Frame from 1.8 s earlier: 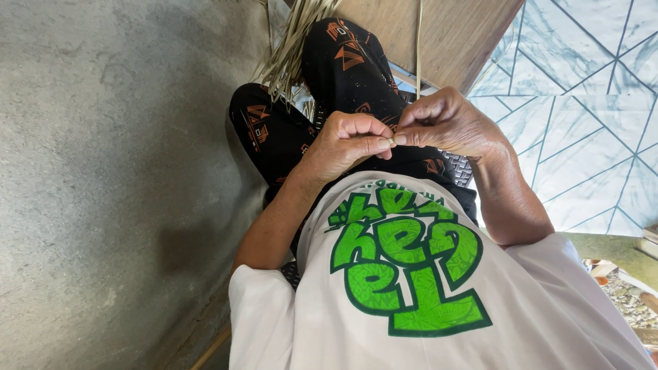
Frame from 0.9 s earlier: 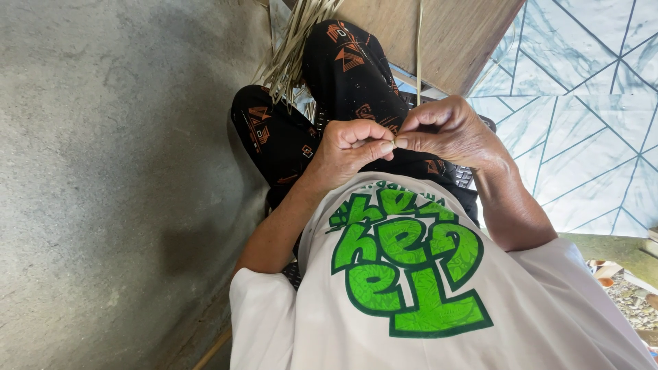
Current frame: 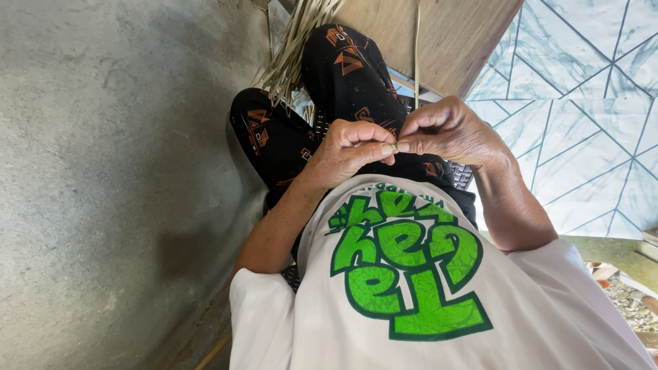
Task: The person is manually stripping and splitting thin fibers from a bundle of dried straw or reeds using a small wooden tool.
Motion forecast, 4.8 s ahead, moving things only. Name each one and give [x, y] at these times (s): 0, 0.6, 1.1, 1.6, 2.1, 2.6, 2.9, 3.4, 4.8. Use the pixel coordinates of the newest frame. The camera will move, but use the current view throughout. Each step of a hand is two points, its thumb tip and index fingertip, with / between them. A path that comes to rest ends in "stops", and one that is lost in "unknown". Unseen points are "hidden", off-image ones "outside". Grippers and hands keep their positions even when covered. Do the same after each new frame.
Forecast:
thin pale straw strip: [395, 147] [395, 149] [392, 149] [383, 139] [389, 126] [396, 115] [396, 132] [394, 133] [412, 117]
left hand: [391, 149]/[398, 146] [394, 152]/[398, 147] [392, 154]/[393, 152] [383, 140]/[385, 134] [387, 137]/[387, 133] [388, 137]/[389, 134] [387, 150]/[384, 154] [368, 108]/[394, 138] [408, 143]/[407, 143]
right hand: [392, 148]/[395, 147] [394, 152]/[392, 147] [392, 152]/[391, 147] [382, 138]/[382, 127] [384, 136]/[388, 129] [387, 129]/[391, 130] [410, 105]/[407, 115] [400, 120]/[408, 130] [415, 97]/[424, 109]

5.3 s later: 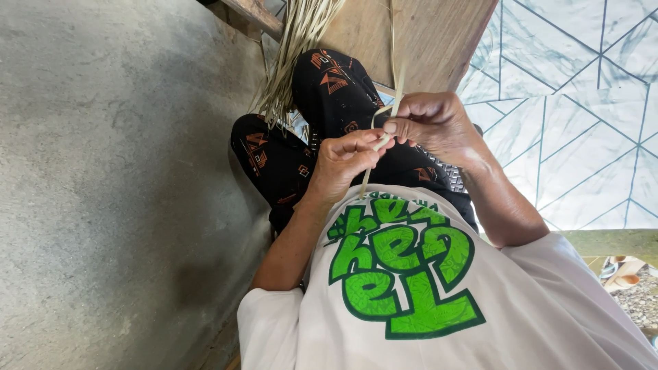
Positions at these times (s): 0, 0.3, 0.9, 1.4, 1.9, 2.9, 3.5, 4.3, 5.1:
thin pale straw strip: [391, 123] [392, 106] [470, 46] [313, 139] [323, 125] [355, 91] [309, 94] [344, 106] [370, 115]
flat wooden stick tool: hidden hidden [338, 176] [338, 176] [338, 176] [318, 124] [383, 99] [271, 61] [278, 64]
left hand: [381, 154]/[381, 159] [387, 136]/[388, 141] [346, 152]/[345, 157] [327, 151]/[312, 126] [297, 132]/[298, 136] [341, 143]/[334, 140] [394, 104]/[380, 117] [289, 63]/[293, 74] [299, 63]/[308, 85]
right hand: [381, 126]/[386, 129] [377, 122]/[390, 128] [497, 21]/[497, 30] [335, 148]/[332, 151] [364, 110]/[357, 113] [383, 112]/[380, 116] [380, 132]/[381, 144] [480, 143]/[478, 150] [436, 146]/[429, 151]

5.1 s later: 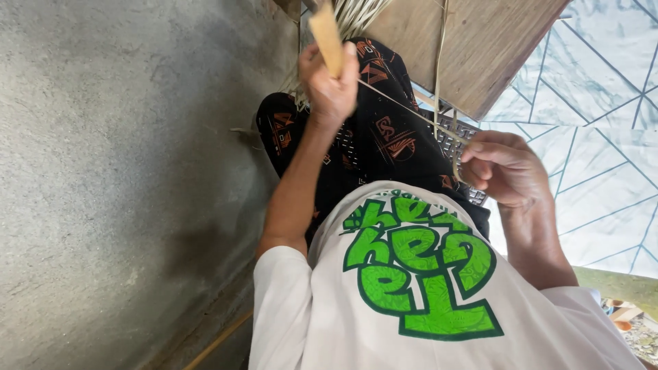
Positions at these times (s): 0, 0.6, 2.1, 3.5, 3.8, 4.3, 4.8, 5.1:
thin pale straw strip: [411, 111] [478, 74] [383, 128] [386, 102] [379, 99] [382, 99] [356, 103] [310, 111]
flat wooden stick tool: [328, 43] [369, 146] [366, 163] stops
left hand: [349, 46]/[352, 70] [385, 152]/[365, 147] [369, 106]/[374, 105] [405, 91]/[406, 90] [335, 52]/[332, 49] [326, 49]/[324, 52] [326, 76]/[326, 83] [142, 83]/[156, 91]
right hand: [472, 153]/[465, 157] [484, 101]/[481, 104] [403, 155]/[401, 151] [423, 127]/[423, 144] [464, 147]/[466, 161] [476, 155]/[473, 162] [416, 133]/[406, 134] [492, 134]/[488, 129]

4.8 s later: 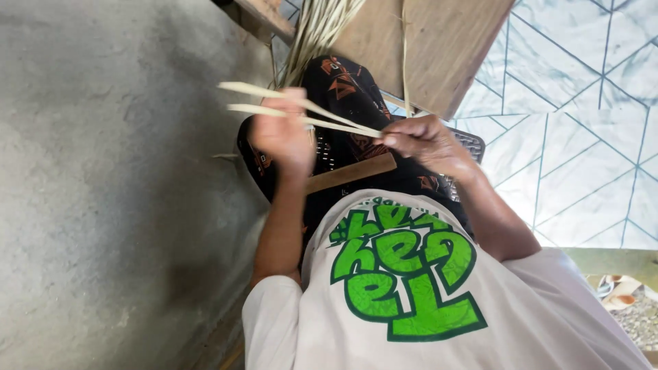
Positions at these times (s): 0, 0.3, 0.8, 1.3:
thin pale straw strip: [324, 118] [282, 130] [249, 13] [407, 104]
left hand: [292, 96]/[292, 102] [113, 123]/[128, 128] [115, 6]/outside [380, 86]/[387, 84]
right hand: [384, 140]/[376, 141] [461, 131]/[457, 127] [483, 80]/[482, 86] [420, 48]/[424, 52]

